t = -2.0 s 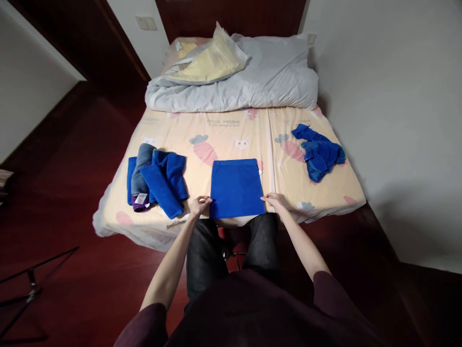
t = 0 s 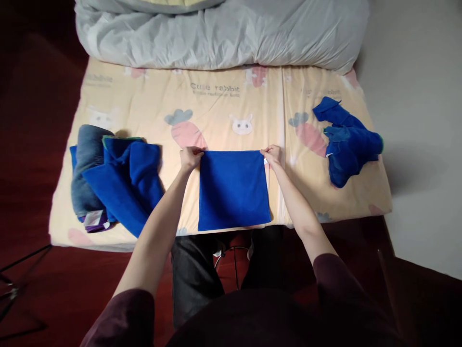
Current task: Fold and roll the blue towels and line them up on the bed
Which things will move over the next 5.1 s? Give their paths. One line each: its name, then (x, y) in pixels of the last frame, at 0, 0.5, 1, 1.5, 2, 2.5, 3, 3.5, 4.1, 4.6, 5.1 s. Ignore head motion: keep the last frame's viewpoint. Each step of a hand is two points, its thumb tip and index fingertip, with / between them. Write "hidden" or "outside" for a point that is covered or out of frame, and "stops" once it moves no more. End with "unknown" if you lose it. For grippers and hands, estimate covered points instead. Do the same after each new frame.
blue towel: (234, 190) (234, 186) (233, 182) (232, 184) (234, 189) (234, 191) (234, 191) (234, 191) (234, 200) stops
left hand: (204, 154)/(204, 152) (205, 151)/(203, 148) (223, 162)/(218, 149) (219, 194)/(214, 179) (216, 228)/(212, 210) (199, 230)/(198, 218) (205, 221)/(203, 216) (202, 224)/(202, 224) (202, 229)/(197, 226) (204, 239)/(205, 228) (202, 231)/(202, 225)
right hand: (260, 151)/(264, 152) (259, 150)/(260, 150) (244, 163)/(247, 148) (244, 184)/(246, 170) (253, 216)/(252, 201) (274, 219)/(271, 211) (269, 218)/(266, 214) (269, 218)/(266, 220) (270, 225)/(272, 223) (265, 230)/(266, 219) (264, 226)/(262, 219)

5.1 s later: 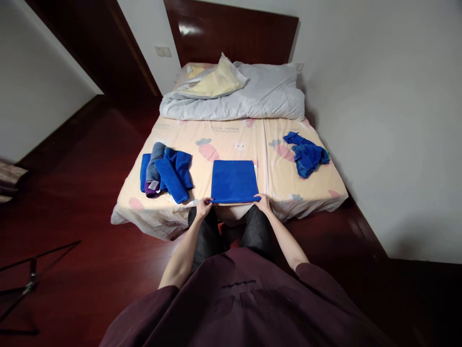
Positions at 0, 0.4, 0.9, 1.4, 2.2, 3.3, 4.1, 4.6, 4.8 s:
left hand: (213, 202)/(213, 200) (214, 195)/(214, 194) (214, 192)/(213, 193) (212, 196)/(212, 198) (212, 196)/(212, 198) (217, 198)/(219, 193) (218, 200)/(223, 193) (213, 201)/(217, 196) (215, 196)/(215, 194)
right hand: (255, 202)/(253, 198) (255, 194)/(252, 191) (253, 191)/(254, 191) (253, 191)/(257, 198) (256, 193)/(256, 198) (252, 196)/(249, 191) (253, 196)/(248, 194) (256, 199)/(252, 195) (254, 195)/(253, 192)

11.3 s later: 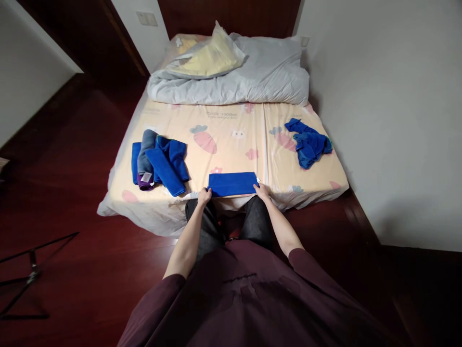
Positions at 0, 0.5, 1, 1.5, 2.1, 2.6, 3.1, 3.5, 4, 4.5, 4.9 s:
left hand: (211, 188)/(209, 191) (211, 188)/(209, 190) (212, 190)/(210, 190) (212, 194)/(219, 188) (212, 196)/(219, 188) (210, 196)/(215, 190) (209, 191)/(209, 190) (208, 188)/(208, 190) (207, 188)/(206, 188) (209, 187)/(208, 187) (214, 194)/(213, 194)

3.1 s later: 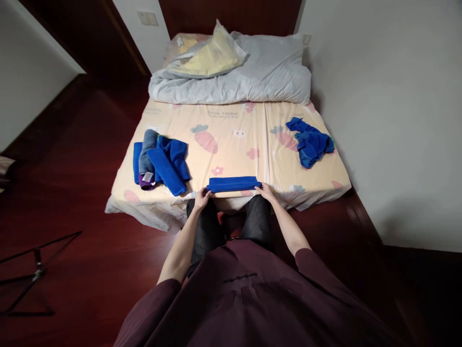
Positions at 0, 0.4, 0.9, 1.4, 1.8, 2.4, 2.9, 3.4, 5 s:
blue towel: (234, 184) (233, 185) (233, 186) (233, 186) (233, 186) (233, 184) (235, 180) (216, 165) (194, 164)
left hand: (210, 191)/(210, 189) (209, 188)/(209, 189) (208, 187)/(207, 188) (210, 186)/(209, 186) (215, 193)/(214, 193) (224, 182)/(224, 185) (222, 172)/(218, 172) (210, 161)/(208, 157) (191, 168)/(184, 159)
right hand: (255, 187)/(256, 187) (255, 183)/(255, 186) (254, 183)/(256, 187) (253, 182)/(257, 184) (255, 181)/(256, 177) (254, 182)/(249, 181) (254, 182)/(250, 181) (220, 185)/(218, 174) unknown

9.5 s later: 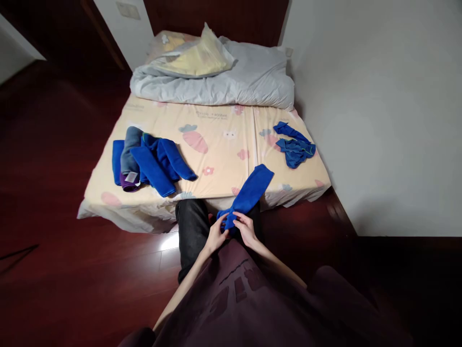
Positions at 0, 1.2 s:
left hand: (230, 229)/(229, 214) (206, 225)/(206, 223)
right hand: (233, 222)/(232, 213) (263, 207)/(257, 209)

